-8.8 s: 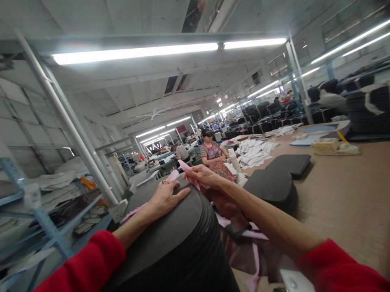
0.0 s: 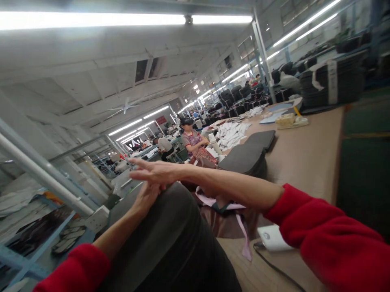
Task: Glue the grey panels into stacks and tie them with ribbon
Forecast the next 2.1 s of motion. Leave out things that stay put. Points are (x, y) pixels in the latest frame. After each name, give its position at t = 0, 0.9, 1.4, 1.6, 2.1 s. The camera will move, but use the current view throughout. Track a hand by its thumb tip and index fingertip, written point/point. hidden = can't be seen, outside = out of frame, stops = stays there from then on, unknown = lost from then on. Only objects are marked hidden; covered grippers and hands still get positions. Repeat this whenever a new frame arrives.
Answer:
pink ribbon: hidden (165, 179) (156, 178) (159, 181) (167, 188)
right hand: (134, 174)/(131, 160) (163, 168)/(164, 169) (167, 185)/(167, 186) (170, 174)/(168, 173) (167, 180)/(156, 184)

